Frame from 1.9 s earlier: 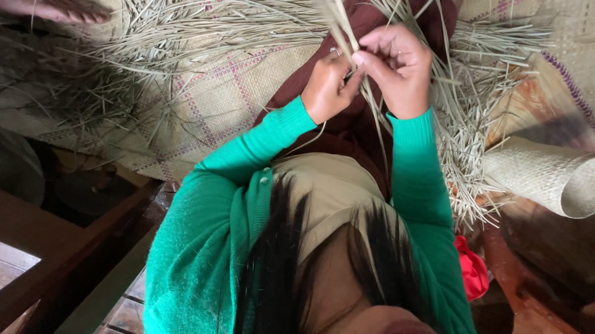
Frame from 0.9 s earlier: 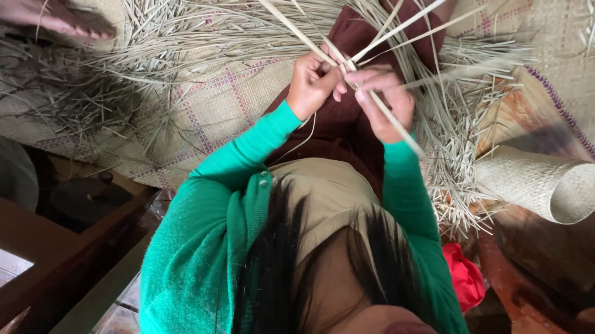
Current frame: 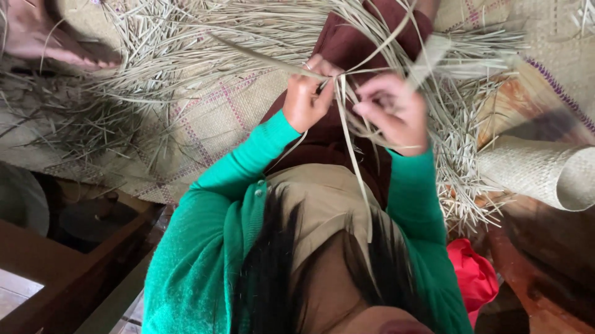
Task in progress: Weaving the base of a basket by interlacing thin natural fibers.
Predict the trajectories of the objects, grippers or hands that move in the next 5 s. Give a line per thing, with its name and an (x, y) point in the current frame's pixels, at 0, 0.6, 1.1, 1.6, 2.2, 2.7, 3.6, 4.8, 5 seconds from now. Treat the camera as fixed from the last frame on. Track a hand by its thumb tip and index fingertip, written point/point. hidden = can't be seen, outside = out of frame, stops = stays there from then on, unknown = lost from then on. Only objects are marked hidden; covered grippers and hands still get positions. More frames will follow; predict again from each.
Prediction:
small woven fiber basket base: (340, 78) (341, 75) (341, 72) (341, 74) (354, 74) (351, 77) (356, 79) (352, 81) (349, 80)
left hand: (333, 81)/(341, 79) (336, 79)/(343, 71) (334, 79)/(338, 72) (337, 79)/(339, 68) (346, 87)/(351, 71) (345, 77)/(343, 79) (350, 82)/(350, 76) (347, 85)/(347, 80) (344, 82)/(343, 78)
right hand: (363, 110)/(362, 94) (351, 101)/(354, 105) (345, 86)/(350, 69) (349, 86)/(353, 81) (361, 81)/(357, 77) (354, 84)/(353, 86) (364, 78)/(365, 70) (359, 72)/(369, 63) (356, 73)/(364, 70)

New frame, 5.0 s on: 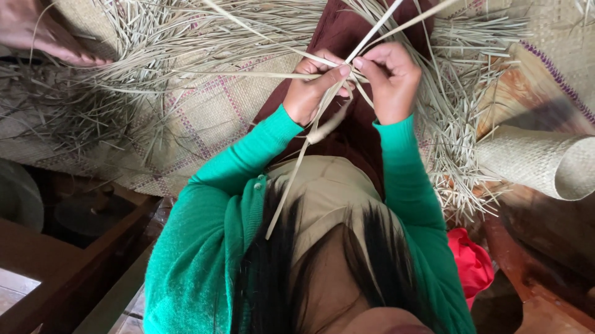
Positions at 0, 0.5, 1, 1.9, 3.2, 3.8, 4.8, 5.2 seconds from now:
small woven fiber basket base: (351, 71) (348, 76) (356, 68) (351, 71) (354, 73) (357, 75) (363, 69) (361, 68)
left hand: (345, 72)/(345, 68) (346, 77)/(339, 68) (342, 76)/(347, 51) (347, 71)/(350, 66) (334, 82)/(343, 76) (343, 87)/(349, 82) (348, 83)/(354, 75) (351, 82)/(353, 76)
right hand: (358, 63)/(367, 60) (342, 88)/(346, 66) (364, 65)/(367, 51) (355, 74)/(359, 62) (359, 76)/(365, 64) (362, 80)/(369, 70) (364, 75)/(372, 65) (363, 73)/(369, 60)

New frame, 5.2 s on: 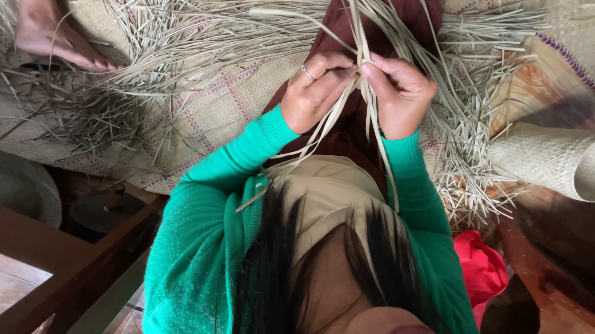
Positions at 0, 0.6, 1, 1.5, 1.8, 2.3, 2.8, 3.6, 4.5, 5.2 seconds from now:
small woven fiber basket base: (363, 65) (354, 74) (355, 76) (371, 64) (376, 64) (373, 67) (369, 64) (358, 64) (362, 24) outside
left hand: (352, 80)/(354, 73) (350, 81)/(345, 68) (341, 79)/(338, 55) (355, 82)/(356, 56) (358, 77)/(359, 58) (360, 77)/(354, 59) (351, 75)/(344, 47) (350, 83)/(365, 44) (362, 48)/outside (391, 18)/outside
right hand: (365, 70)/(372, 57) (361, 78)/(360, 66) (349, 93)/(353, 75) (382, 56)/(375, 59) (389, 55)/(382, 55) (384, 58)/(380, 59) (376, 57)/(377, 56) (357, 102)/(368, 55) (385, 41)/(416, 11) (413, 32)/outside

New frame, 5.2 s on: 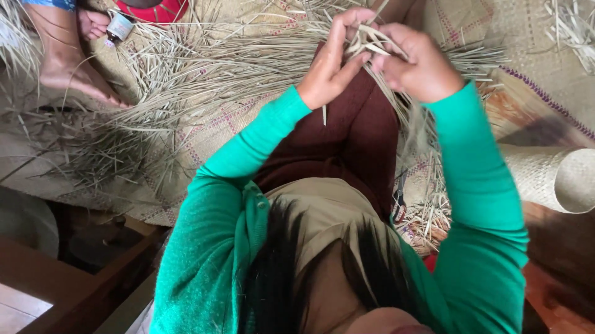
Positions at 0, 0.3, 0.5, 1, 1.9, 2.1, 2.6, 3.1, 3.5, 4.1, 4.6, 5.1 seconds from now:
small woven fiber basket base: (364, 41) (367, 55) (372, 66) (368, 64) (333, 101) (333, 102) (330, 106) stops
left hand: (364, 57)/(367, 13) (359, 71)/(371, 35) (359, 71)/(378, 53) (345, 50)/(355, 31) (324, 101)/(326, 101) (325, 104)/(327, 101) (323, 106)/(324, 106) (321, 112)/(325, 108) (324, 110)/(322, 106) stops
right hand: (383, 67)/(369, 39) (383, 79)/(374, 55) (382, 86)/(364, 41) (381, 72)/(371, 56) (341, 118)/(346, 100) (341, 122)/(342, 88) (379, 175)/(370, 144) (330, 111)/(336, 98) (329, 106)/(332, 99) (332, 111)/(337, 102) stops

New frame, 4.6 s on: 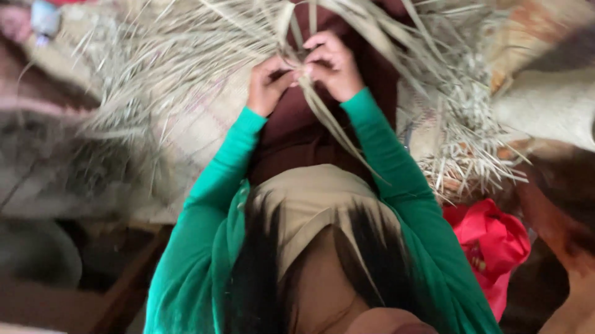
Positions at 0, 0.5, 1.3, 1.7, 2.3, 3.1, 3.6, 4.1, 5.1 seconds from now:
single pale fiber strip: hidden hidden hidden hidden hidden (338, 29) (435, 33) (407, 14) outside
bundle of long pale fibers: (367, 26) (367, 26) (367, 26) (365, 19) (360, 12) (343, 8) (345, 3) stops
left hand: (295, 76)/(295, 69) (296, 72)/(294, 66) (304, 75)/(302, 72) (307, 74)/(305, 69) (307, 72)/(306, 68) (301, 69)/(300, 70) stops
right hand: (308, 68)/(306, 58) (305, 69)/(309, 61) (377, 29)/(378, 25) (391, 31)/(390, 25) (369, 37)/(368, 36) (356, 46)/(346, 48) outside unknown

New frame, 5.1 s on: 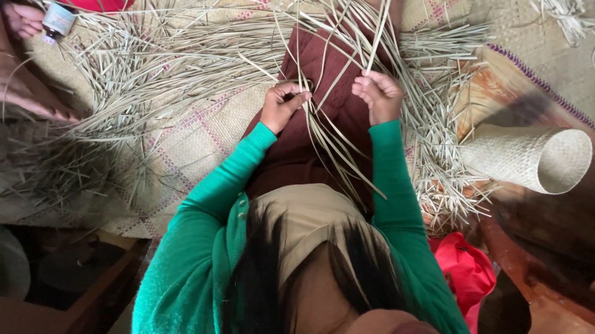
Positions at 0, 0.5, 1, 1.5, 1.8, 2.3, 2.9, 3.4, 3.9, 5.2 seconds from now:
single pale fiber strip: (375, 46) (384, 48) (381, 51) (383, 50) (402, 51) (285, 94) (284, 94) (281, 96) (246, 93) (293, 93)
left hand: (309, 96)/(308, 93) (310, 97)/(309, 93) (310, 97)/(309, 94) (309, 97)/(308, 94) (308, 95)/(306, 92) (306, 94)/(306, 90) (294, 94)/(300, 92) (294, 94)/(296, 86) (265, 114)/(260, 119) (298, 103)/(299, 90)
right hand: (367, 77)/(368, 72) (372, 76)/(373, 71) (372, 75)/(375, 71) (373, 74)/(377, 69) (377, 73)/(379, 67) (306, 88)/(302, 86) (301, 89)/(307, 84) (305, 93)/(307, 87) stops

